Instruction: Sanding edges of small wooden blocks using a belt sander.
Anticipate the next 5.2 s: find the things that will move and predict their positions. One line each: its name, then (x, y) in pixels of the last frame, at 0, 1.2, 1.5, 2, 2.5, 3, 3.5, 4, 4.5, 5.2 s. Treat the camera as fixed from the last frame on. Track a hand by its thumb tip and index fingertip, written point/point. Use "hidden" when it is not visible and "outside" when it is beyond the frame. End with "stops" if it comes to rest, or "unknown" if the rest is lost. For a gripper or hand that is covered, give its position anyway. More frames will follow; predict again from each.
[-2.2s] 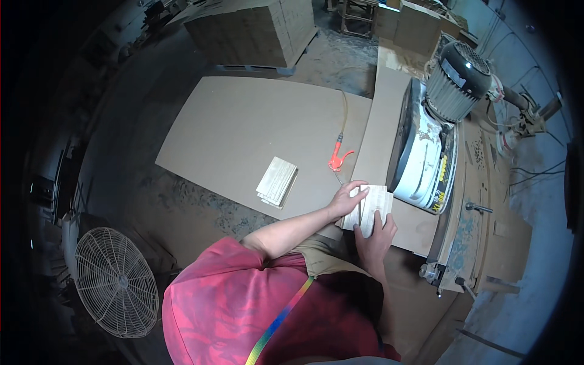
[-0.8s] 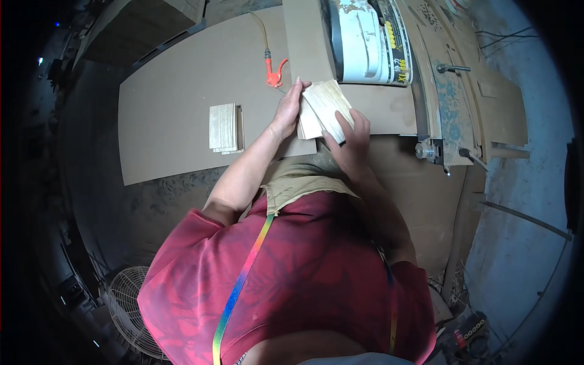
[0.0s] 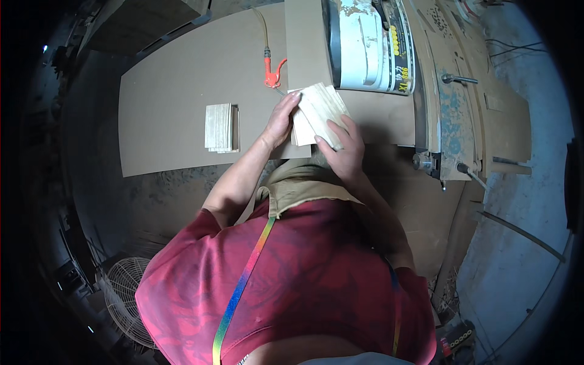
stack of thin wooden boards: (318, 114) (319, 114) (317, 115) (321, 115) (323, 115) (326, 115) (322, 118) (331, 115) stops
thin wooden board: hidden (330, 117) (330, 118) (400, 117) (397, 105) hidden hidden hidden hidden hidden
thin wooden board: hidden hidden hidden hidden hidden (355, 119) (387, 126) (405, 119) (407, 117) hidden
left hand: (298, 97)/(310, 94) (321, 104)/(316, 94) (316, 102)/(312, 94) (313, 117)/(306, 98) (323, 114)/(316, 95) (323, 114)/(313, 94) (314, 112)/(306, 94) (327, 112)/(318, 93) stops
right hand: (325, 142)/(333, 125) (332, 142)/(345, 121) (325, 144)/(336, 123) (389, 128)/(399, 120) (330, 138)/(343, 120) (350, 144)/(362, 129) (378, 145)/(391, 130) (395, 134)/(408, 126) (397, 134)/(410, 126) unknown

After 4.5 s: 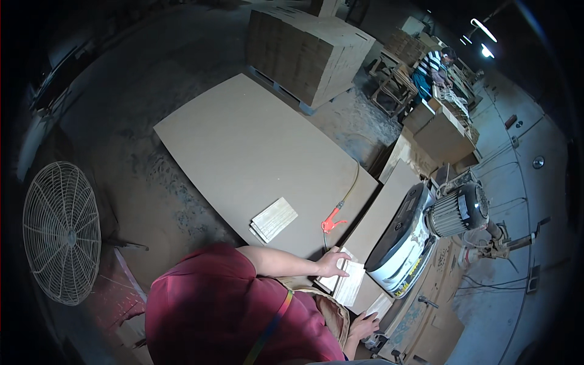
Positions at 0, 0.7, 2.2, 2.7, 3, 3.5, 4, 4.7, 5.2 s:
stack of thin wooden boards: (345, 279) (344, 277) (338, 277) (340, 268) stops
thin wooden board: hidden hidden hidden hidden (367, 302) (387, 301) hidden hidden hidden
thin wooden board: hidden hidden hidden hidden hidden hidden hidden (380, 308) (389, 298)
left hand: (344, 275)/(349, 259) (345, 273)/(349, 258) (336, 268)/(339, 255) (340, 259)/(340, 243) (339, 260)/(339, 243) (343, 260)/(340, 241) (342, 243)/(344, 243) (334, 264)/(343, 247) (338, 259)/(342, 245)

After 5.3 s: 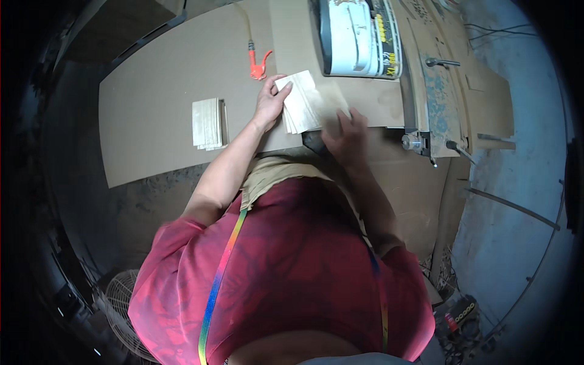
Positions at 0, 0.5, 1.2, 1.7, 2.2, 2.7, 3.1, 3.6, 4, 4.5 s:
stack of thin wooden boards: (299, 101) (307, 99) (297, 94) (301, 100) (306, 100) (310, 100) (307, 98) (311, 101) (307, 98) (311, 104)
thin wooden board: (330, 107) (386, 88) hidden hidden hidden hidden hidden hidden hidden hidden
thin wooden board: hidden hidden hidden (375, 109) (385, 97) (388, 86) hidden hidden hidden hidden
thin wooden board: hidden hidden hidden hidden hidden hidden hidden (389, 95) (387, 84) hidden
left hand: (289, 92)/(282, 76) (295, 93)/(288, 76) (266, 73)/(286, 73) (281, 88)/(284, 76) (291, 94)/(289, 77) (294, 91)/(291, 78) (293, 87)/(289, 76) (294, 93)/(287, 78) (295, 95)/(288, 79) (297, 98)/(294, 83)
right hand: (326, 130)/(338, 114) (373, 89)/(384, 82) (293, 115)/(304, 99) (359, 127)/(373, 114) (374, 105)/(384, 95) (371, 89)/(380, 81) (306, 112)/(319, 97) (376, 104)/(386, 97) (308, 119)/(319, 100) (377, 110)/(387, 102)

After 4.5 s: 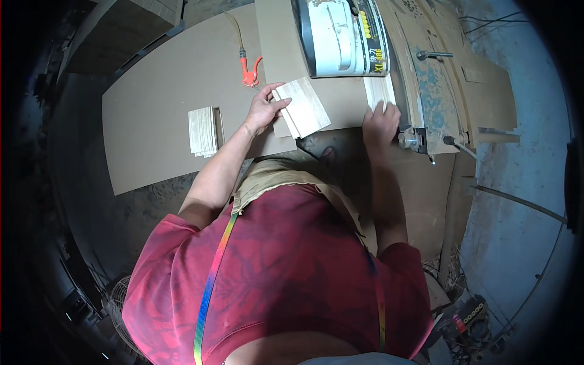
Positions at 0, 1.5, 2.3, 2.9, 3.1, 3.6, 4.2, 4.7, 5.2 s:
thin wooden board: hidden hidden hidden hidden hidden hidden (318, 105) (378, 91) hidden
left hand: (287, 102)/(284, 88) (289, 100)/(283, 90) (290, 96)/(285, 87) (288, 95)/(284, 86) (289, 96)/(285, 87) (286, 97)/(286, 88) (293, 97)/(290, 98) (285, 101)/(286, 100) (318, 103)/(320, 105)
right hand: (370, 109)/(380, 100) (304, 121)/(317, 102) (300, 116)/(310, 100) (368, 97)/(379, 89) (351, 90)/(366, 80) (363, 127)/(375, 114) (315, 126)/(323, 108) (370, 101)/(378, 89) (339, 130)/(350, 113)

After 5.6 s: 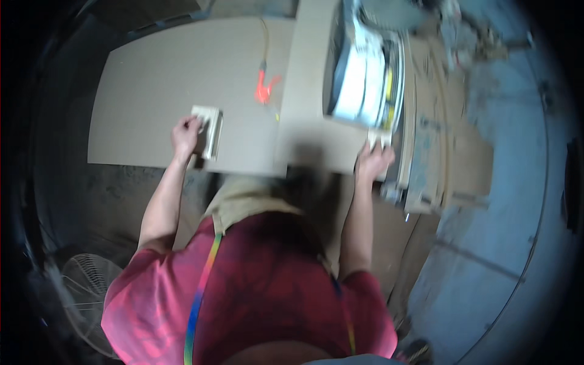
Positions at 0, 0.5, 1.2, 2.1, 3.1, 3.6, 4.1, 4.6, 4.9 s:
stack of thin wooden boards: (205, 132) (220, 132) (213, 125) (317, 135) (315, 131) (317, 137) (302, 136) stops
left hand: (201, 117)/(199, 118) (213, 132)/(212, 136) (204, 119)/(209, 129) (305, 147)/(298, 114) (299, 153)/(300, 109) (300, 151)/(304, 109) (290, 131)/(291, 112) (288, 128)/(294, 109) (294, 127)/(297, 107)
right hand: (368, 142)/(378, 137) (223, 135)/(234, 144) (214, 123)/(214, 123) (322, 147)/(324, 126) (305, 155)/(329, 122) (315, 157)/(328, 130) (303, 154)/(322, 143) (297, 158)/(311, 147) (312, 150)/(319, 138)

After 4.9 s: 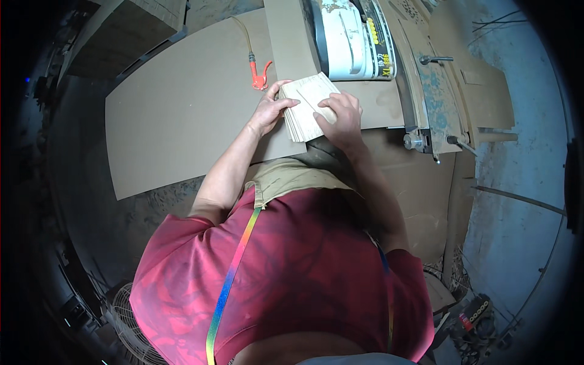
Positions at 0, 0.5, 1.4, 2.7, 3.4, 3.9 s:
right hand: (319, 116)/(322, 102) (379, 114)/(388, 107) (320, 125)/(334, 104) (367, 93)/(380, 84) (371, 102)/(385, 93) (305, 121)/(319, 95)

